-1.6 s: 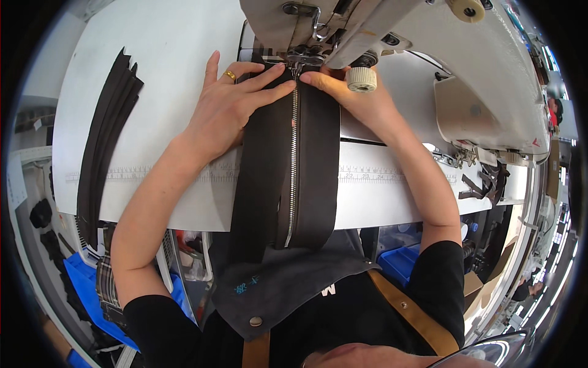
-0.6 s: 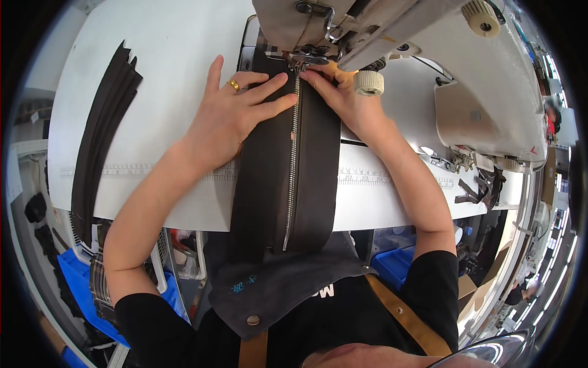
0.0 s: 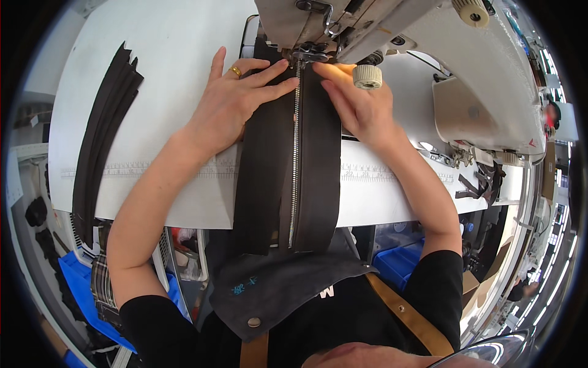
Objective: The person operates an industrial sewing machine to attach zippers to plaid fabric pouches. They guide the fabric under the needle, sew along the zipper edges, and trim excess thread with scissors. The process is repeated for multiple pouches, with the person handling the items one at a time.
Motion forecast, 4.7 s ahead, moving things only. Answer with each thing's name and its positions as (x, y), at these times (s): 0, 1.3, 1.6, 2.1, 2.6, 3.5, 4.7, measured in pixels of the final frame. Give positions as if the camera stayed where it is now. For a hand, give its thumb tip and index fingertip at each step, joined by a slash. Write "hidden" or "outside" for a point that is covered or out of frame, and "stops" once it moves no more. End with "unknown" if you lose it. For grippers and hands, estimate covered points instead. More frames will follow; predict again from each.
dark zippered pouch panel with plaid fabric: (289, 152) (284, 165) (284, 163) (292, 163) (293, 160) (294, 135) (292, 119)
left hand: (256, 99)/(292, 83) (256, 215)/(273, 198) (252, 212)/(271, 199) (267, 203)/(280, 191) (266, 141)/(280, 120) (280, 125)/(288, 89) (272, 110)/(284, 87)
right hand: (326, 79)/(314, 59) (309, 208)/(298, 184) (303, 215)/(292, 192) (302, 228)/(294, 204) (302, 228)/(292, 202) (303, 220)/(292, 194) (319, 114)/(292, 98)

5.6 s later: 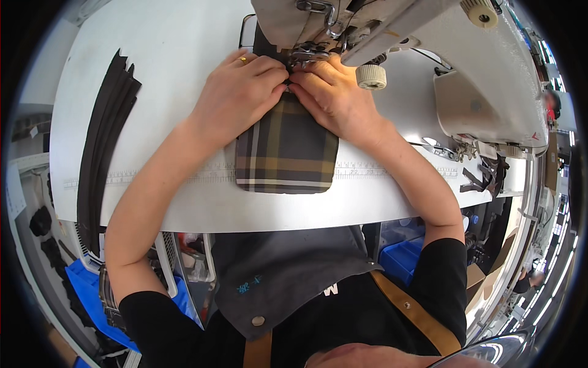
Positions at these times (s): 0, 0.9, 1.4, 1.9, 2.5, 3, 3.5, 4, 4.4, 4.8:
dark zippered pouch panel with plaid fabric: (288, 109) (288, 97) (294, 102) (287, 100) (293, 95) (286, 97) (294, 95) (284, 94) (285, 94) (297, 93)
left hand: (281, 87)/(283, 73) (283, 71)/(284, 67) (283, 70)/(284, 70) (284, 74)/(284, 67) (283, 72)/(284, 72) (284, 71)/(284, 67) (286, 71)/(285, 71) (283, 70)/(285, 69) (283, 70)/(285, 68) (285, 75)/(285, 74)
right hand: (297, 88)/(299, 78) (284, 142)/(280, 126) (302, 164)/(299, 152) (286, 159)/(283, 131) (303, 140)/(304, 130) (290, 138)/(287, 128) (309, 143)/(306, 133) (287, 144)/(288, 131) (312, 123)/(307, 110) (332, 118)/(324, 109)

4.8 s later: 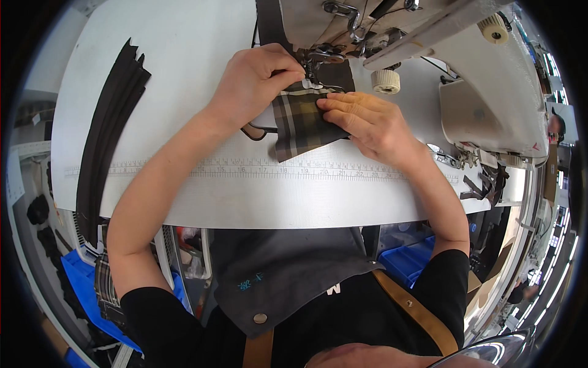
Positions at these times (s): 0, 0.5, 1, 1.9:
dark zippered pouch panel with plaid fabric: (307, 94) (303, 73) (295, 74) (301, 74)
left hand: (296, 76)/(295, 74) (291, 64)/(297, 64) (288, 62)/(294, 62) (286, 60)/(289, 55)
right hand: (340, 120)/(333, 111) (348, 75)/(338, 63) (328, 77)/(320, 63) (339, 81)/(330, 65)

